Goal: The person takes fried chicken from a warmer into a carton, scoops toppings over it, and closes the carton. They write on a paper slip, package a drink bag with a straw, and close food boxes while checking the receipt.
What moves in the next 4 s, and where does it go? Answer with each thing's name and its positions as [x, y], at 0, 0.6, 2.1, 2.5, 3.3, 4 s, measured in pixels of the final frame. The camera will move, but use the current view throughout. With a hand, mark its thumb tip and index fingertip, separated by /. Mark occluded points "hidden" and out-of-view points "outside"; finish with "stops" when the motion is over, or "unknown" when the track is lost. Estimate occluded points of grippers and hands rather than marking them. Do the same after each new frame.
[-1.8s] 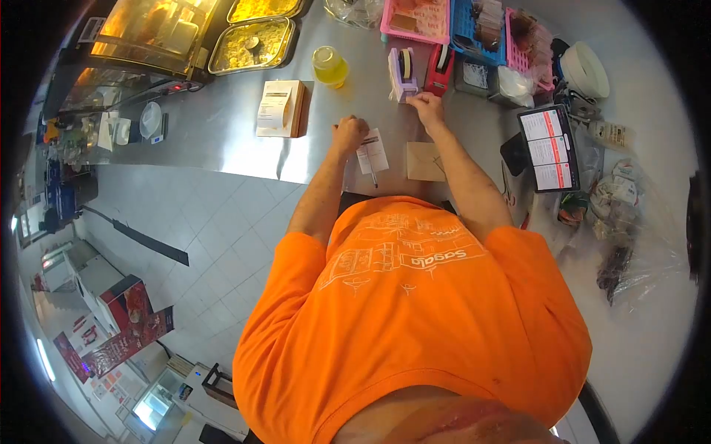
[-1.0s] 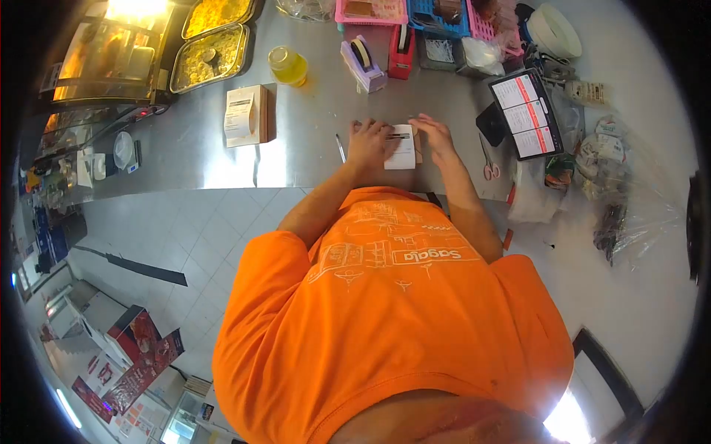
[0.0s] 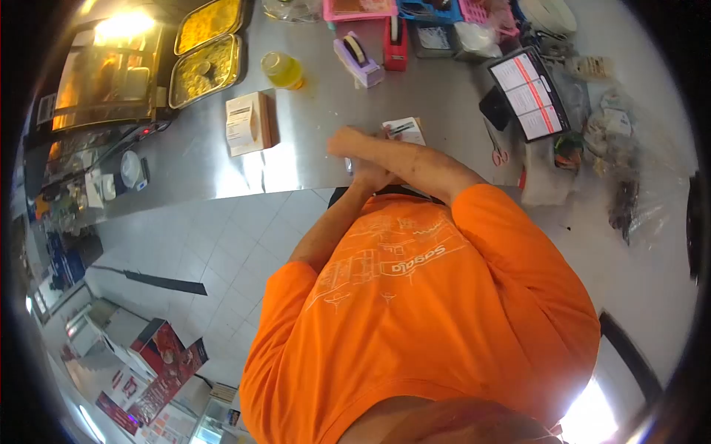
white paper receipt slip: [404, 133] [405, 136] [402, 140] [417, 124] [423, 120] [423, 120]
small brown food carton: [407, 133] [404, 137] [409, 141] [420, 124] [426, 122] [426, 122]
ballpoint pen: [349, 164] [434, 161] [455, 119] [466, 95] stops
large clear plastic bag: hidden hidden hidden hidden [552, 187] [611, 219]
left hand: [403, 164]/[399, 135] [404, 159]/[399, 131] [399, 167]/[400, 138] [405, 148]/[414, 132] [373, 164]/[374, 155] [406, 142]/[411, 127]
right hand: [336, 147]/[334, 146] [418, 148]/[412, 148] [462, 128]/[466, 109] [426, 125]/[450, 96] [549, 194]/[549, 201] [621, 239]/[620, 239]

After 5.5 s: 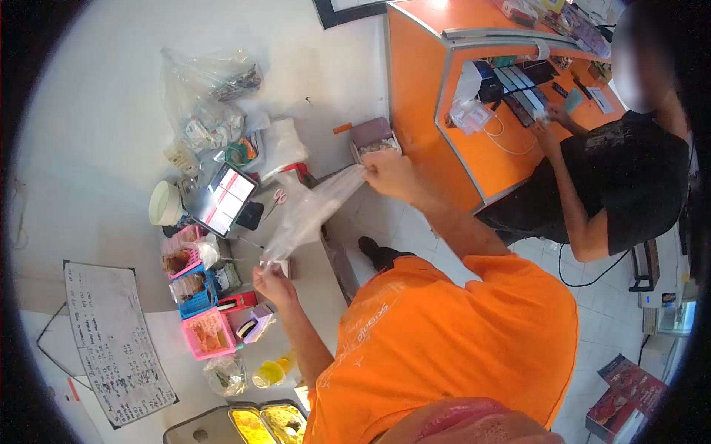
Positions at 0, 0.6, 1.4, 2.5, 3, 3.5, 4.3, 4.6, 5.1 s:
white paper receipt slip: [278, 269] [278, 269] [278, 269] [278, 269] [261, 258] [275, 282] [285, 267] stops
small brown food carton: [280, 268] [280, 268] [280, 268] [280, 268] [268, 262] [286, 292] [288, 265] stops
large clear plastic bag: [311, 213] [322, 238] [322, 256] [317, 311] [286, 328] [252, 274] [284, 273] [274, 261] [276, 253]
left hand: [267, 264]/[265, 262] [279, 265]/[282, 251] [327, 254]/[324, 256] [317, 350]/[318, 347] [293, 361]/[292, 352] [260, 311]/[264, 299] [287, 301]/[288, 306] [279, 306]/[281, 309] [279, 295]/[285, 301]
right hand: [365, 173]/[375, 172] [351, 202]/[353, 205] [346, 240]/[336, 218] [313, 268]/[310, 265] [262, 276]/[245, 252] [279, 293]/[251, 288] [271, 263]/[254, 264] [193, 58]/[192, 56] [208, 75]/[211, 73]

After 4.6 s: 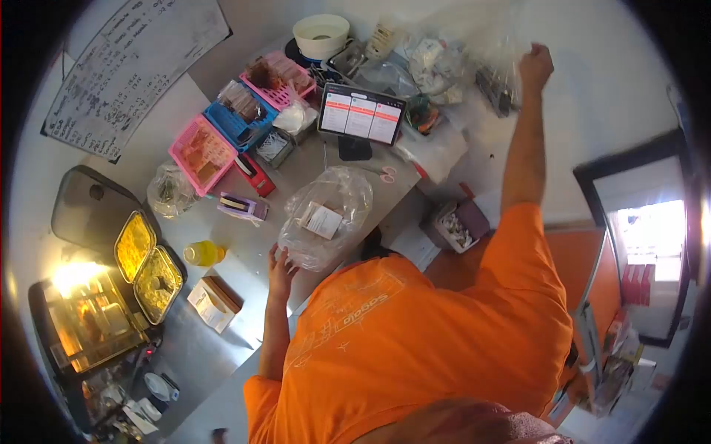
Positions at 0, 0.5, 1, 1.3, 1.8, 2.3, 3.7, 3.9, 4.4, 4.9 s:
white paper receipt slip: [323, 221] [323, 221] [323, 221] [323, 221] [323, 221] [318, 221] [315, 203] hidden hidden hidden
small brown food carton: [321, 219] [321, 219] [321, 219] [321, 219] [321, 219] [320, 220] [319, 209] [339, 224] [293, 254] [315, 251]
large clear plastic bag: [325, 216] [333, 210] [327, 215] [324, 221] [300, 241] [312, 234] [277, 228] [290, 225] [267, 247] [285, 256]
black plastic spoon: hidden hidden hidden [534, 49] [434, 140] [327, 242] [284, 227] [285, 233] [285, 242] [301, 250]
left hand: [283, 249]/[278, 244] [293, 239]/[287, 239] [294, 245]/[291, 245] [293, 250]/[296, 246] [277, 266]/[283, 270] [270, 262]/[263, 264] [246, 206]/[261, 199] [254, 214]/[263, 207] [279, 258]/[274, 246] [305, 259]/[297, 255]
right hand: [531, 46]/[531, 43] [499, 52]/[500, 53] [508, 50]/[511, 53] [532, 43]/[527, 43] [323, 247]/[316, 248] [352, 187]/[340, 168] [328, 224]/[305, 216] [324, 225]/[319, 205] [269, 148]/[267, 146] [262, 141]/[264, 140]

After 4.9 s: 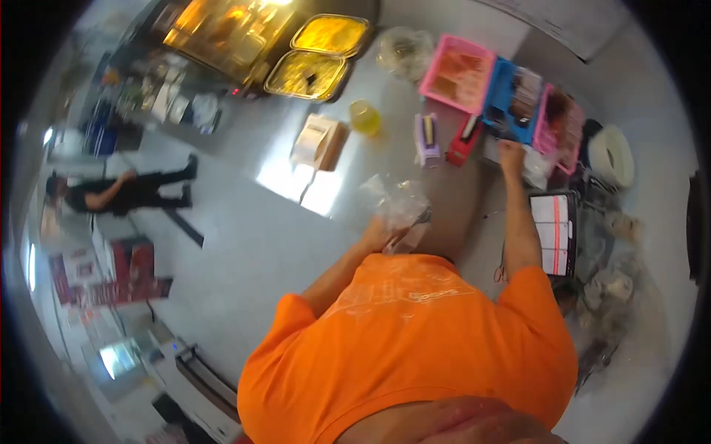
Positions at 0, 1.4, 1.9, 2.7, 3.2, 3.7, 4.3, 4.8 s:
small brown food carton: [411, 229] [400, 240] [407, 237] [408, 243] [408, 244] [407, 243] [401, 238] [432, 224]
large clear plastic bag: [400, 211] [406, 212] [402, 213] [405, 217] [405, 219] [407, 214] [402, 211] [433, 199]
left hand: [404, 233]/[404, 223] [398, 230]/[399, 226] [407, 229]/[408, 231] [410, 235]/[413, 232] [410, 236]/[413, 233] [410, 233]/[412, 232] [406, 223]/[406, 230] [423, 213]/[422, 212]
right hand: [500, 140]/[502, 140] [405, 239]/[405, 238] [418, 225]/[416, 225] [422, 231]/[419, 230] [423, 232]/[420, 231] [422, 232]/[419, 229] [410, 236]/[414, 234] [504, 241]/[506, 240]

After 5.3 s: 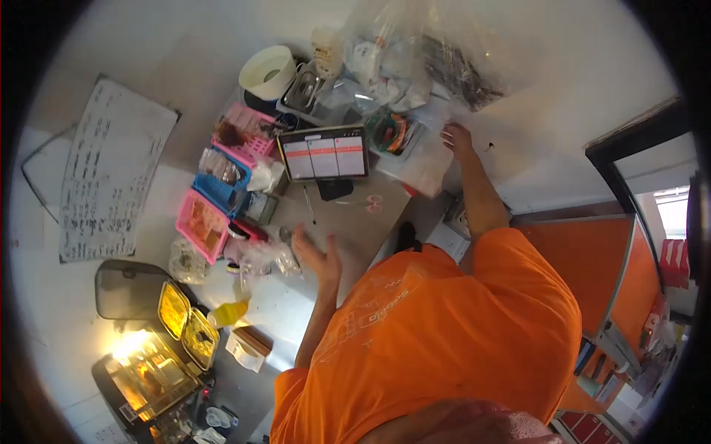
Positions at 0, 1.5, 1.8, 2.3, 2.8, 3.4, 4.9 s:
narrow clear plastic drink bag: hidden [446, 138] [454, 124] [471, 138] [433, 271] [313, 352] [296, 373]
left hand: [332, 232]/[304, 223] [442, 137]/[443, 113] [441, 120]/[441, 107] [430, 119]/[430, 109] [425, 265]/[427, 210] [316, 355]/[302, 354] [308, 382]/[311, 370]
right hand: [448, 124]/[446, 124] [445, 119]/[441, 120] [455, 117]/[459, 118] [501, 130]/[496, 128] [444, 257]/[436, 255] [302, 371]/[287, 361] [287, 377]/[285, 375]

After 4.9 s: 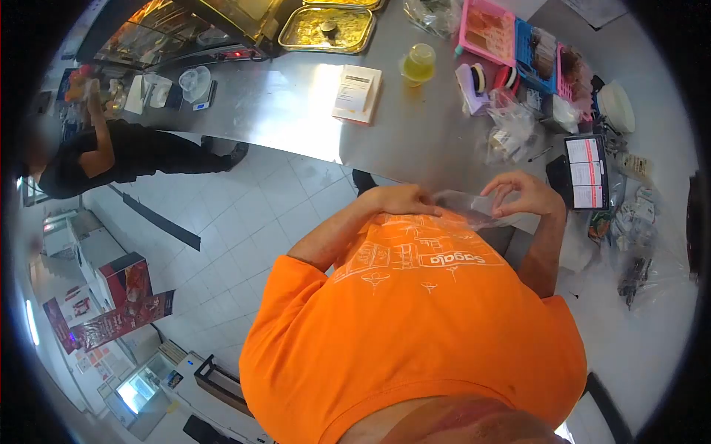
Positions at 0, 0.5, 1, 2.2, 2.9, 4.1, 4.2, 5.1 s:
narrow clear plastic drink bag: [464, 206] [353, 137] [347, 126] [386, 130] [414, 130] [414, 64] [414, 93] [418, 103]
left hand: [434, 217]/[431, 208] [342, 140]/[348, 132] [335, 118]/[344, 123] [392, 114]/[387, 108] [394, 130]/[420, 113] [421, 97]/[433, 102] [413, 91]/[429, 96] [398, 85]/[412, 83]
right hand: [498, 213]/[489, 204] [368, 128]/[369, 134] [350, 104]/[358, 104] [402, 113]/[408, 108] [428, 129]/[428, 108] [436, 109]/[434, 92] [437, 113]/[434, 94] [452, 105]/[453, 116]

